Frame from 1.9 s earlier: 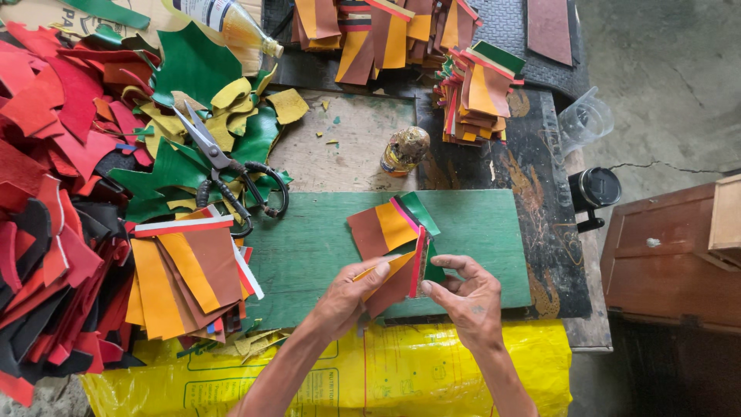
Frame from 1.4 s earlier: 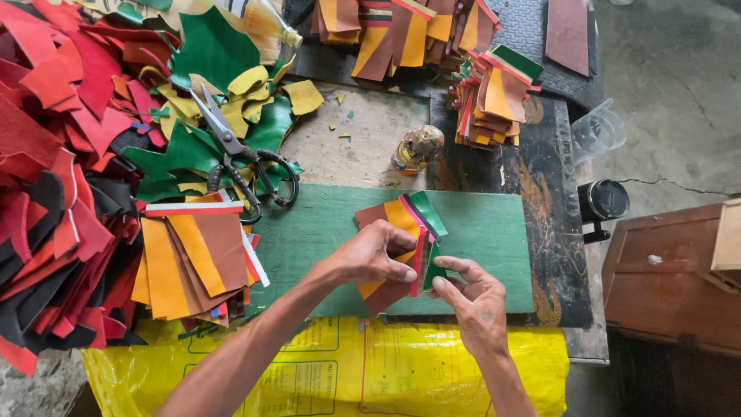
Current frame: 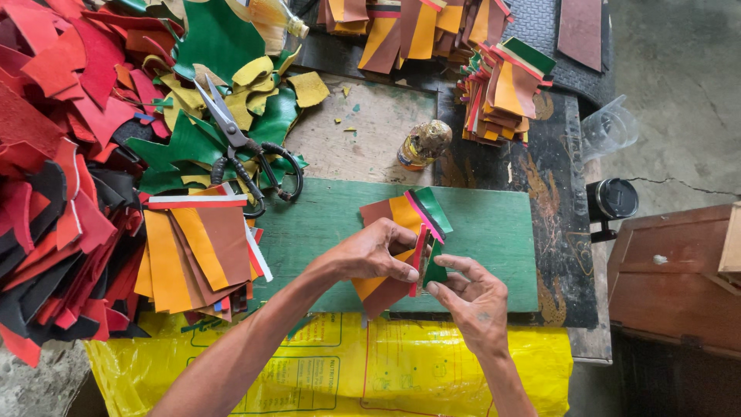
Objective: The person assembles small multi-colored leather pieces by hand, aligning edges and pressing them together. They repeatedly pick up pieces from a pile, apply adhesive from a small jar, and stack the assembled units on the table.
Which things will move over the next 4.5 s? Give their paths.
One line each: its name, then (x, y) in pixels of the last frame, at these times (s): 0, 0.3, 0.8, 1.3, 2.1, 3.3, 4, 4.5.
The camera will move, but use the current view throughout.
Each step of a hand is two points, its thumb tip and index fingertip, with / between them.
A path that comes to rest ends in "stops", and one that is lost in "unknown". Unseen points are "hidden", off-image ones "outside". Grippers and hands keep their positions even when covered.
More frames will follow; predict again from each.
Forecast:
small green leather piece: (435, 265) (434, 266) (434, 266) (435, 266) (431, 268) (422, 282) stops
left hand: (418, 282)/(433, 261) (414, 280)/(432, 261) (416, 282)/(432, 262) (417, 283)/(424, 267) (412, 282)/(414, 268) (411, 282)/(417, 254) (410, 281)/(416, 260) (409, 279)/(412, 260)

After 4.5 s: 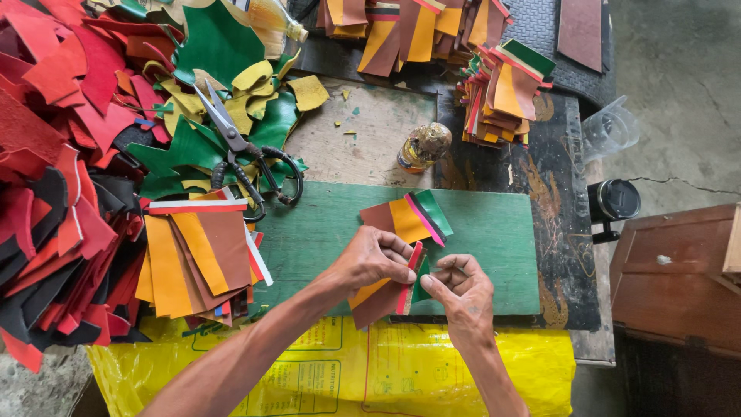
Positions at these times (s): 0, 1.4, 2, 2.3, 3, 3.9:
left hand: (410, 279)/(413, 260) (409, 263)/(411, 251) (412, 262)/(412, 247) (411, 268)/(414, 246) (411, 273)/(413, 246) (410, 280)/(414, 247)
right hand: (425, 280)/(441, 262) (425, 277)/(428, 264) (425, 274)/(427, 266) (426, 274)/(429, 262) (424, 276)/(428, 265) (423, 280)/(436, 246)

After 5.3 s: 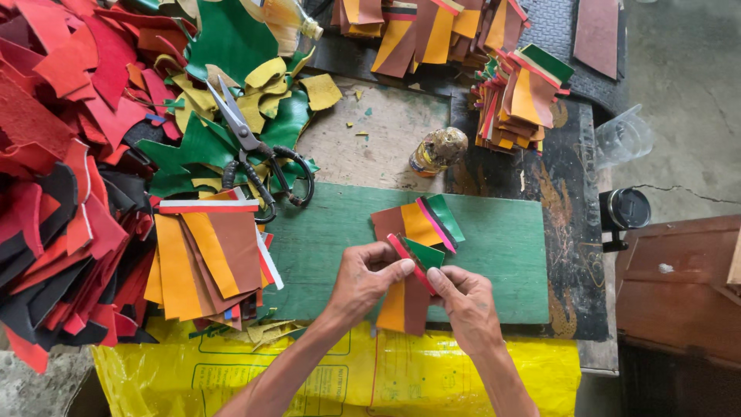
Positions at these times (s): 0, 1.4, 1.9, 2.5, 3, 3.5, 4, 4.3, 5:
brown and yellow leather panel with red strip: (406, 298) (407, 303) (421, 218) (435, 263) (435, 263) (435, 268) (539, 163) (522, 126) (530, 124)
small green leather piece: (426, 255) (436, 262) (446, 205) (449, 231) (449, 231) (450, 236) (566, 126) (534, 95) (546, 86)
brown, yellow and green leather panel with magenta strip: (417, 224) (417, 224) (417, 224) (417, 224) (417, 224) (439, 238) (538, 133) (518, 108) hidden
left hand: (409, 265)/(410, 263) (414, 269)/(403, 278) (426, 216)/(421, 196) (401, 270)/(403, 249) (400, 278)/(411, 256) (410, 291)/(415, 262) (394, 270)/(388, 247) (396, 268)/(398, 248) (568, 80)/(546, 98)
right hand: (435, 271)/(426, 277) (413, 249)/(413, 258) (476, 261)/(484, 242) (477, 270)/(500, 245) (455, 277)/(476, 254) (456, 262)/(458, 260) (567, 147)/(579, 136) (531, 111)/(554, 97) (538, 121)/(546, 120)

